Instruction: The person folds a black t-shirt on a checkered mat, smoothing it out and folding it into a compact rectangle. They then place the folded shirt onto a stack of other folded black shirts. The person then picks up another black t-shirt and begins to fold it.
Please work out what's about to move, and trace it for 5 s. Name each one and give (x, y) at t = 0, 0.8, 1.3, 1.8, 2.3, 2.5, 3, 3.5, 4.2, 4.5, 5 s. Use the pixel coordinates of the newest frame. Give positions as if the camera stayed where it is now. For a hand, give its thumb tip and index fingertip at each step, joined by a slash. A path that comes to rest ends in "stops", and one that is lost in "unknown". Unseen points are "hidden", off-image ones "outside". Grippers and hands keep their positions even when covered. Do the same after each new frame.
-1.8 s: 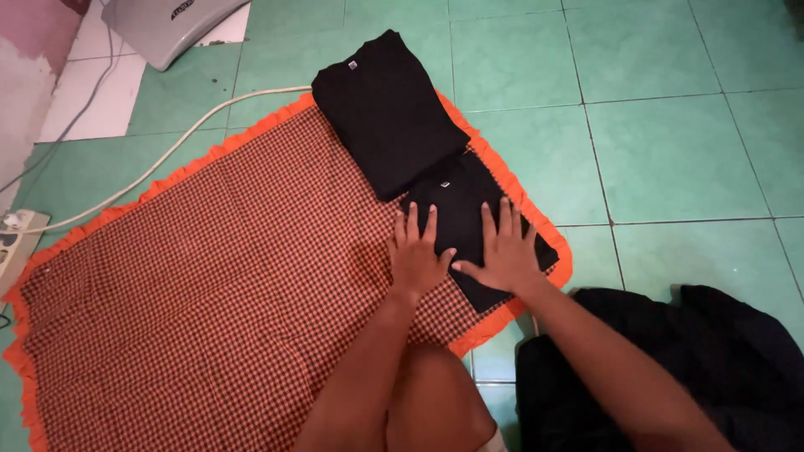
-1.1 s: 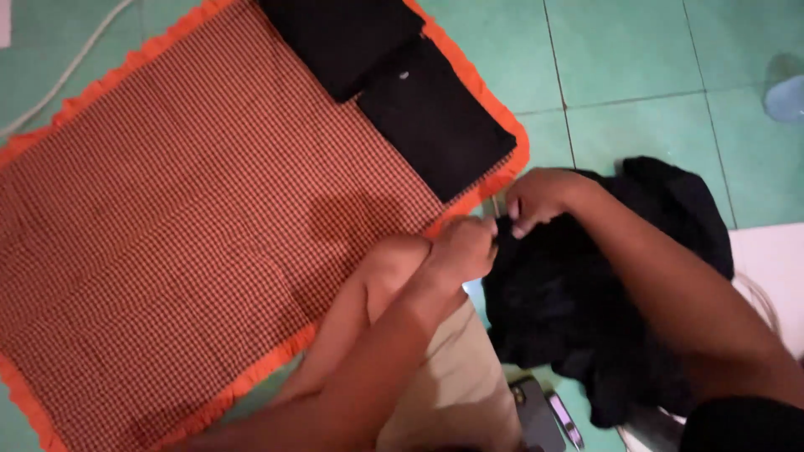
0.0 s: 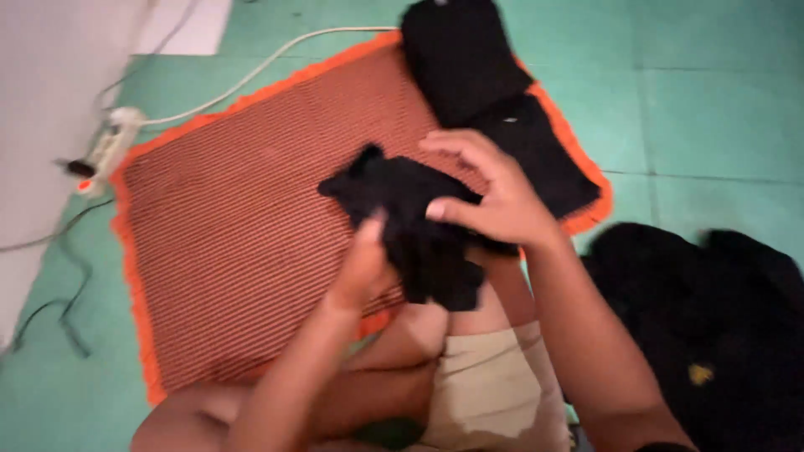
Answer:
black t-shirt: (412, 223) (270, 202) (299, 230) (307, 229) (287, 234) (303, 246) (309, 248) (281, 255) (268, 276) (268, 277) (277, 276)
left hand: (419, 222)/(422, 212) (201, 237)/(185, 223) (170, 261)/(188, 255) (267, 262)/(263, 255) (224, 301)/(219, 302) (274, 285)/(263, 303) (299, 270)/(296, 265) (291, 245)/(279, 216) (296, 255)/(292, 245) (295, 256)/(290, 241) (277, 252)/(273, 238)
right hand: (424, 217)/(423, 146) (404, 139)/(401, 139) (430, 154)/(425, 148) (425, 170)/(417, 163) (400, 209)/(384, 209) (385, 228)/(405, 223) (371, 215)/(380, 207) (352, 251)/(352, 241) (321, 269)/(319, 248) (317, 268)/(323, 258) (332, 226)/(334, 223)

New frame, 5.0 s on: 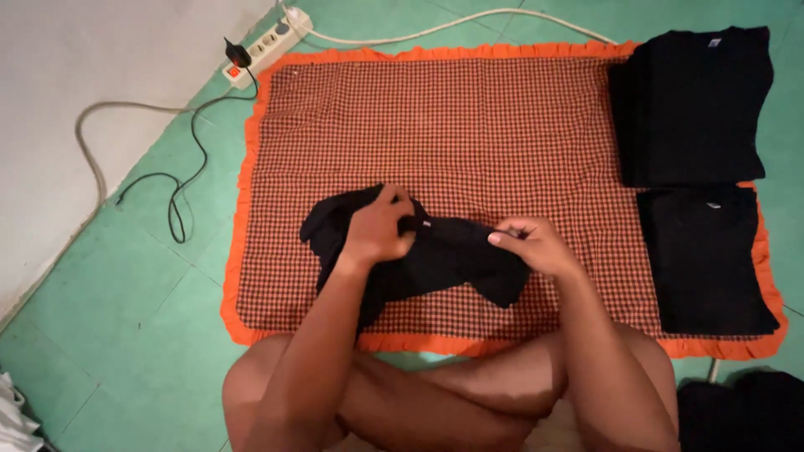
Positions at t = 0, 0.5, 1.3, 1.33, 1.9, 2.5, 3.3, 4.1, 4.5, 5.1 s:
black t-shirt: (404, 261) (405, 262) (405, 263) (405, 264) (410, 264) (417, 263) (446, 271) stops
left hand: (414, 236)/(413, 219) (432, 222)/(421, 236) (436, 241)/(434, 233) (432, 241)/(431, 230) (401, 242)/(390, 234) (427, 238)/(423, 218) (417, 216)/(412, 206) (441, 269)/(439, 254) (441, 229)/(441, 220) (463, 246)/(461, 231)
right hand: (487, 238)/(489, 236) (488, 232)/(488, 222) (493, 227)/(493, 219) (492, 228)/(494, 219) (498, 245)/(507, 240) (515, 236)/(519, 235) (574, 198)/(582, 198) (499, 243)/(501, 227) (515, 213)/(516, 203) (505, 220)/(505, 203)

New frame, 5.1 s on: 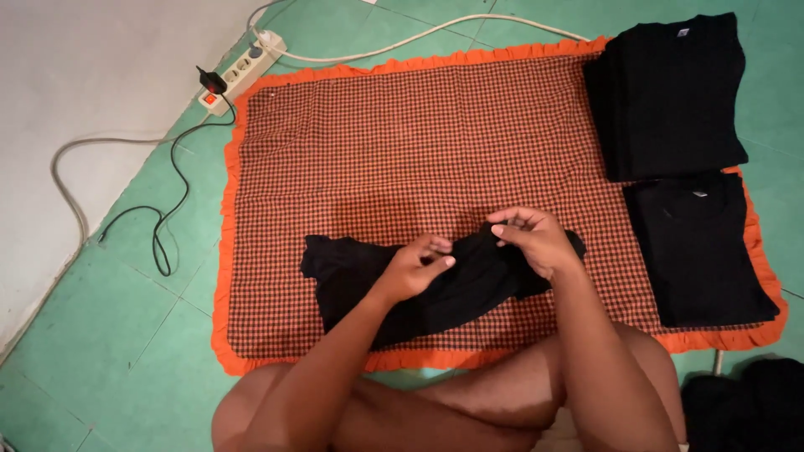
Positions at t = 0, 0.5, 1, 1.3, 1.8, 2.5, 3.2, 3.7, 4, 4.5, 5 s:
black t-shirt: (433, 286) (428, 285) (428, 287) (427, 285) (424, 289) (421, 286) (418, 285) (418, 281) (417, 280) (414, 283) (406, 282)
left hand: (452, 258)/(448, 243) (450, 248)/(452, 241) (421, 248)/(423, 244) (402, 243)/(405, 239) (419, 265)/(411, 236) (417, 238)/(427, 229) (433, 246)/(430, 235) (444, 242)/(432, 233) (433, 234)/(436, 258) (442, 232)/(442, 217) (429, 239)/(431, 229)
right hand: (490, 230)/(489, 213) (478, 245)/(469, 220) (517, 250)/(516, 230) (515, 251)/(517, 248) (492, 256)/(498, 237) (492, 256)/(491, 239) (488, 254)/(494, 245) (480, 253)/(492, 241) (479, 257)/(490, 243) (489, 258)/(492, 245) (488, 231)/(493, 235)

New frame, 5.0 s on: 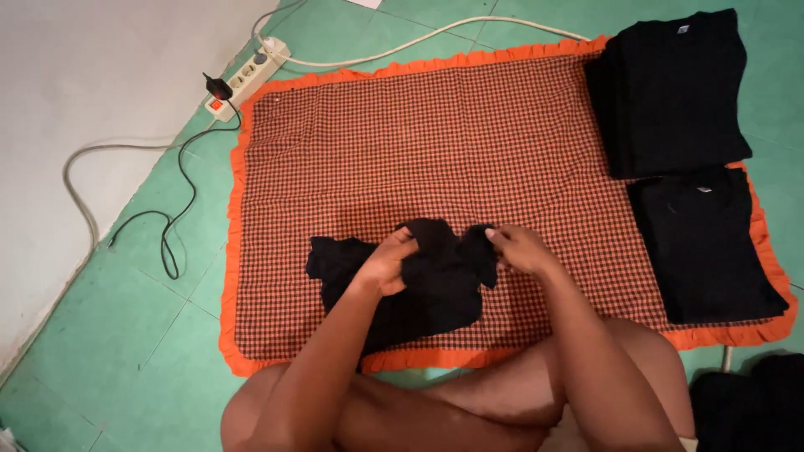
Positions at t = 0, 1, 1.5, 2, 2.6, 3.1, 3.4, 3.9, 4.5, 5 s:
black t-shirt: (408, 282) (401, 267) (407, 248) (416, 250) (412, 255) (412, 256) (413, 257) (409, 262) stops
left hand: (430, 239)/(432, 229) (406, 263)/(418, 253) (372, 239)/(388, 223) (393, 221)/(388, 215) (402, 219)/(375, 233) (407, 210)/(399, 196) (406, 212)/(395, 199) (442, 230)/(437, 213) (436, 233)/(437, 215) (433, 229)/(425, 220)
right hand: (490, 231)/(495, 236) (489, 221)/(479, 228) (521, 205)/(525, 204) (559, 194)/(559, 174) (544, 200)/(546, 197) (550, 199)/(552, 196) (550, 207)/(554, 206) (460, 248)/(464, 228) (477, 249)/(478, 235) (480, 238)/(480, 231)

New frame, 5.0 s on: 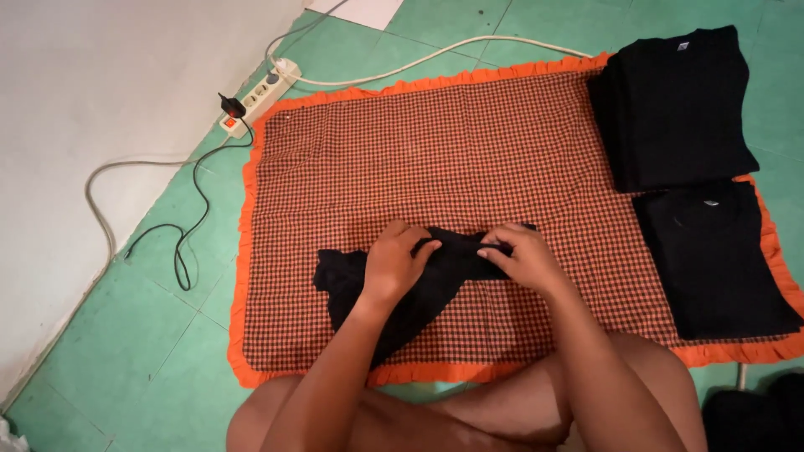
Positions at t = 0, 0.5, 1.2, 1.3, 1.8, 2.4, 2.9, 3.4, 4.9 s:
left hand: (437, 244)/(429, 235) (426, 232)/(428, 232) (410, 230)/(410, 229) (409, 232)/(409, 230) (407, 238)/(411, 241) (398, 232)/(399, 226) (419, 245)/(418, 237) (417, 248)/(416, 234) (398, 246)/(397, 236)
right hand: (484, 252)/(483, 246) (496, 253)/(494, 248) (527, 236)/(531, 232) (529, 243)/(535, 241) (524, 237)/(526, 237) (531, 222)/(528, 207) (496, 265)/(514, 276) (497, 250)/(502, 234) (494, 264)/(485, 242)

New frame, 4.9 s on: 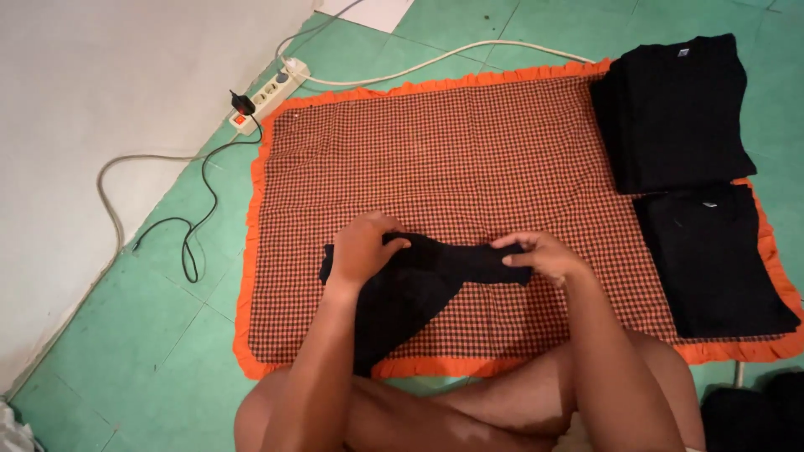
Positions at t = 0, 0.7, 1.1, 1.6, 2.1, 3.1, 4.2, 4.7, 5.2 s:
left hand: (406, 242)/(405, 232) (430, 258)/(422, 247) (397, 273)/(414, 259) (429, 258)/(423, 254) (423, 245)/(425, 242) (456, 263)/(454, 252) (453, 260)/(448, 252) (463, 266)/(459, 262) (467, 268)/(458, 264)
right hand: (499, 261)/(491, 240) (548, 238)/(552, 217) (565, 230)/(571, 212) (571, 227)/(575, 208) (552, 239)/(556, 223) (544, 250)/(548, 226) (545, 270)/(548, 257) (497, 292)/(509, 253) (477, 274)/(476, 266)

